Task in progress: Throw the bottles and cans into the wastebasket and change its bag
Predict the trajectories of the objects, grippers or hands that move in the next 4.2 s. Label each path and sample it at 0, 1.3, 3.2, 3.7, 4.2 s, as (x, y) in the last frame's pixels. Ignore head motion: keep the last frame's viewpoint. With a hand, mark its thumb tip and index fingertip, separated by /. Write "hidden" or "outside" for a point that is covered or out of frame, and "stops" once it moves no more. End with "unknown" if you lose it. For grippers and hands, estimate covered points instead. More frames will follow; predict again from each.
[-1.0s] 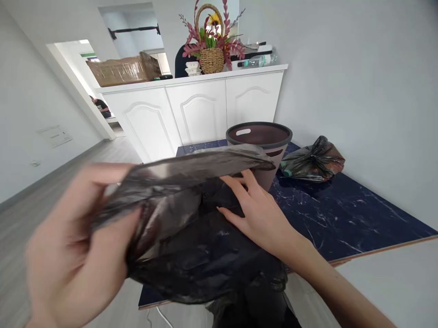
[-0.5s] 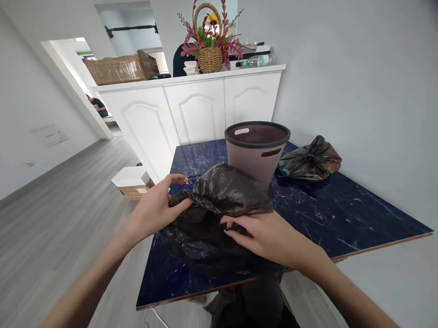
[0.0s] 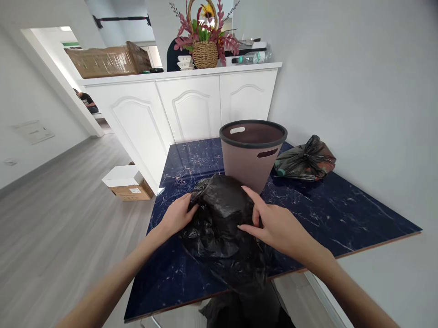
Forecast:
empty black bin liner: (222, 228) (260, 127) (252, 139) (246, 144) (251, 147)
mauve plastic wastebasket: (251, 155) (251, 155) (251, 155) (251, 155) (244, 178)
left hand: (199, 204)/(198, 204) (211, 108)/(204, 81) (221, 126)/(217, 123) (214, 118)/(215, 116) (236, 164)/(214, 128)
right hand: (243, 225)/(240, 191) (300, 97)/(298, 90) (273, 104)/(260, 113) (268, 156)/(274, 123) (290, 160)/(285, 131)

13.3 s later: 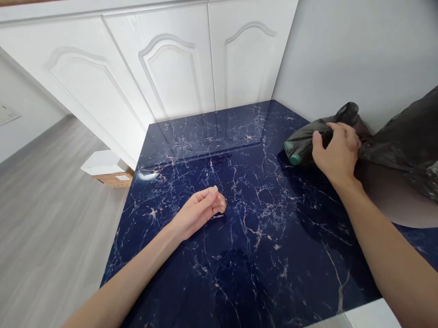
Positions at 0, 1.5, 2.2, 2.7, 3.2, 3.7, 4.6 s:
filled black trash bag: (318, 138) (229, 171) (215, 182) (218, 192) (229, 207) (232, 214) (225, 231)
left hand: (219, 190)/(220, 204) (226, 198)/(222, 197) (199, 181)/(207, 170) (214, 197)/(212, 191) (222, 205)/(207, 208) (157, 227)/(186, 200) (165, 296)/(206, 211)
right hand: (317, 134)/(323, 123) (238, 187)/(249, 181) (233, 214)/(238, 212) (246, 178)/(244, 184) (239, 199)/(235, 196) (250, 196)/(254, 192) (239, 224)/(245, 222)

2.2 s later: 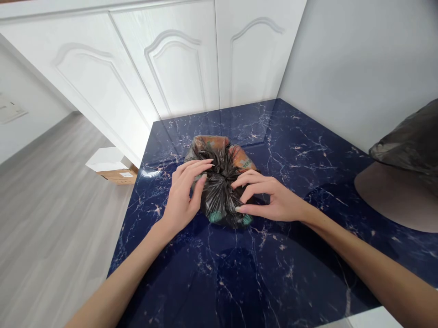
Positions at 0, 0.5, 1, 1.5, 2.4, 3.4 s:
filled black trash bag: (221, 179) (224, 189) (235, 205) (239, 211) (232, 228) (223, 210)
left hand: (205, 178)/(213, 167) (219, 194)/(217, 188) (229, 202)/(212, 205) (166, 222)/(191, 197) (175, 291)/(213, 208) (200, 178)/(205, 179)
right hand: (238, 212)/(243, 210) (253, 176)/(250, 182) (246, 197)/(241, 194) (257, 194)/(261, 190) (246, 222)/(253, 220) (237, 205)/(248, 200)

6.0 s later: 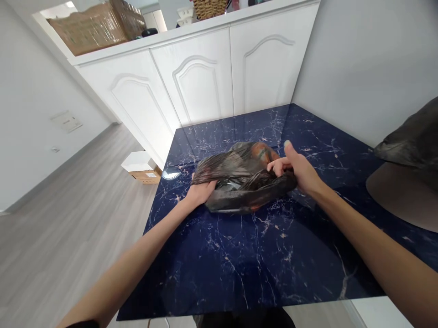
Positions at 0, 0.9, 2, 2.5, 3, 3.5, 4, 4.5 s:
filled black trash bag: (243, 179) (239, 173) (232, 173) (233, 173) (235, 173) stops
clear bottle with teal cap: hidden (223, 175) (154, 163) (155, 162) stops
clear bottle with teal cap: hidden hidden (225, 178) (225, 178) (225, 178) (221, 175) (215, 165) (188, 171)
right hand: (280, 147)/(280, 178) (260, 166)/(276, 177) (258, 167)/(273, 179) (258, 168)/(273, 179) (258, 168)/(273, 180) stops

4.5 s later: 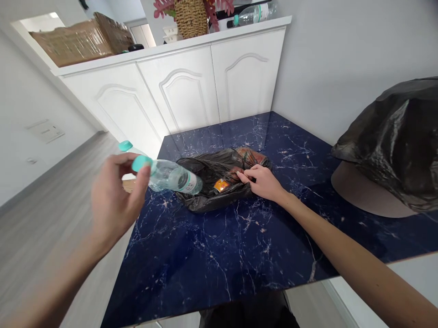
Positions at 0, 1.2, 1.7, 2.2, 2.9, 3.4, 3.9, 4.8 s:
clear bottle with teal cap: (171, 177) (131, 189) stops
orange soda can: (221, 185) (221, 185) (221, 185) (224, 185) (143, 224) (131, 226) (127, 223) (127, 223)
left hand: (149, 168)/(140, 161) (108, 173)/(99, 163) (204, 187)/(204, 183) (230, 192)/(222, 177) (139, 225)/(125, 213) (134, 223)/(112, 209) (181, 213)/(190, 203) (227, 174)/(229, 159)
right hand: (238, 175)/(254, 186) (238, 175)/(253, 187) (238, 175)/(253, 187) (242, 171)/(255, 186) (241, 172)/(256, 186) (241, 171)/(256, 186) (253, 159)/(259, 175) (248, 160)/(244, 159)

